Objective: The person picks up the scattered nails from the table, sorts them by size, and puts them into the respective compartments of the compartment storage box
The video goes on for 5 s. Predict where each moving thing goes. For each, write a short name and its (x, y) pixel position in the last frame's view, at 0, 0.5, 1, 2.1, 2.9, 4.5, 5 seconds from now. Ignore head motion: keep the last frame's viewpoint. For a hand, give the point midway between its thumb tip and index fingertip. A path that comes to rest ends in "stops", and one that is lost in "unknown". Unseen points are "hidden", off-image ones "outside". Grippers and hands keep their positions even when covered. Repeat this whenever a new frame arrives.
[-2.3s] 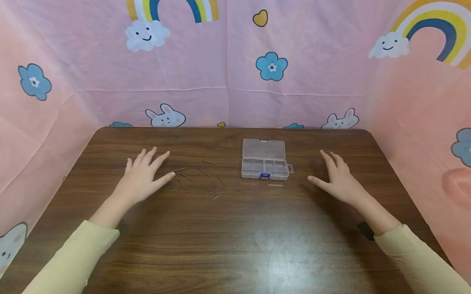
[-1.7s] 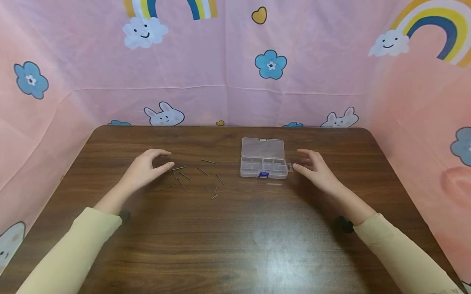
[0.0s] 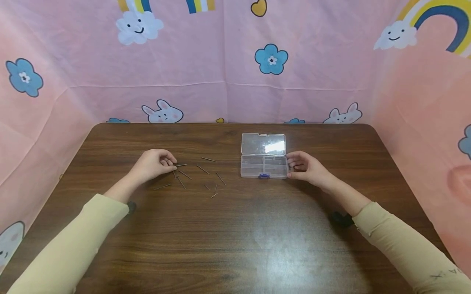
long metal nail: (181, 165) (183, 165) (185, 158) (236, 152) (256, 158) (252, 164) (252, 164)
left hand: (168, 166) (169, 164) (174, 159) (224, 152) (244, 158) (222, 151) (208, 155)

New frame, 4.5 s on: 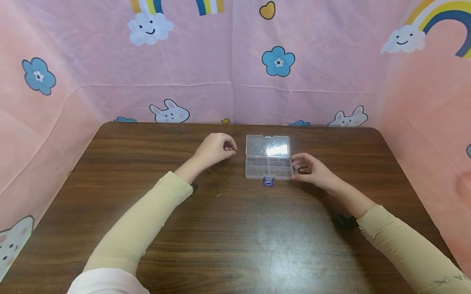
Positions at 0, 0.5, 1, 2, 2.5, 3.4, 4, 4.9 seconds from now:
long metal nail: hidden hidden (215, 160) (217, 158) (230, 150) (259, 158) (262, 162) (257, 162)
left hand: (228, 151) (213, 154) (207, 158) (206, 157) (217, 151) (245, 157) (248, 161) (242, 158)

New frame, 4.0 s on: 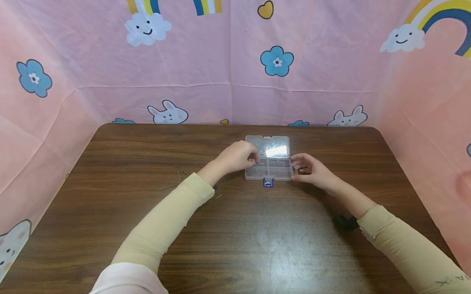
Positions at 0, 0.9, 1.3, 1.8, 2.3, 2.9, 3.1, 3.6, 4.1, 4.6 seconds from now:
long metal nail: (188, 175) (188, 175) (188, 175) (188, 175) (188, 175) (188, 175) (188, 175) (187, 175) (184, 171) (196, 162)
left hand: (247, 162) (241, 159) (224, 156) (195, 153) (176, 157) (171, 167) (171, 169) (170, 171) (169, 168) (182, 161)

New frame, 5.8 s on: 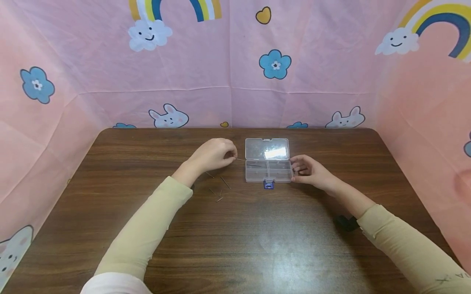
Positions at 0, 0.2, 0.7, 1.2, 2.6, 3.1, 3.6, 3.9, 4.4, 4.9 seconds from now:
long metal nail: (241, 160) (248, 160) (259, 161) (259, 165) hidden hidden hidden hidden hidden hidden
long metal nail: (209, 174) (209, 174) (209, 174) (209, 174) (209, 174) (209, 174) (214, 178) (215, 176) (217, 172) (231, 165)
left hand: (227, 157) (233, 157) (244, 161) (246, 164) (210, 171) (202, 174) (201, 174) (201, 173) (202, 171) (216, 164)

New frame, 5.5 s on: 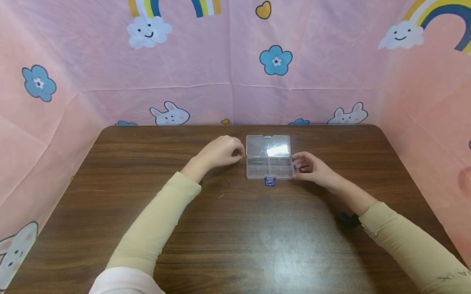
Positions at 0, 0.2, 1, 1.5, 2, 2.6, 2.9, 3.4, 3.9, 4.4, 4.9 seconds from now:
long metal nail: (248, 158) (253, 157) (261, 162) (260, 163) hidden hidden hidden hidden hidden hidden hidden
long metal nail: (226, 179) (226, 179) (226, 179) (226, 179) (226, 179) (226, 179) (226, 179) (226, 179) (227, 180) (231, 178) (234, 170)
left hand: (234, 157) (239, 157) (249, 161) (248, 162) (244, 162) (234, 168) (228, 171) (222, 173) (218, 175) (218, 174) (220, 168)

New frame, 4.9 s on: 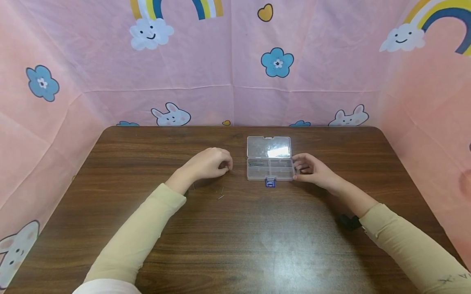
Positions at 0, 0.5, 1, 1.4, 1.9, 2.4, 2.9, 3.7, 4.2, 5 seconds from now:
long metal nail: (235, 171) (244, 164) (252, 161) (260, 162) (261, 164) hidden hidden hidden hidden hidden
left hand: (220, 169) (230, 161) (241, 159) (246, 161) (248, 162) (240, 160) (222, 160) (199, 164) (190, 164) (188, 168)

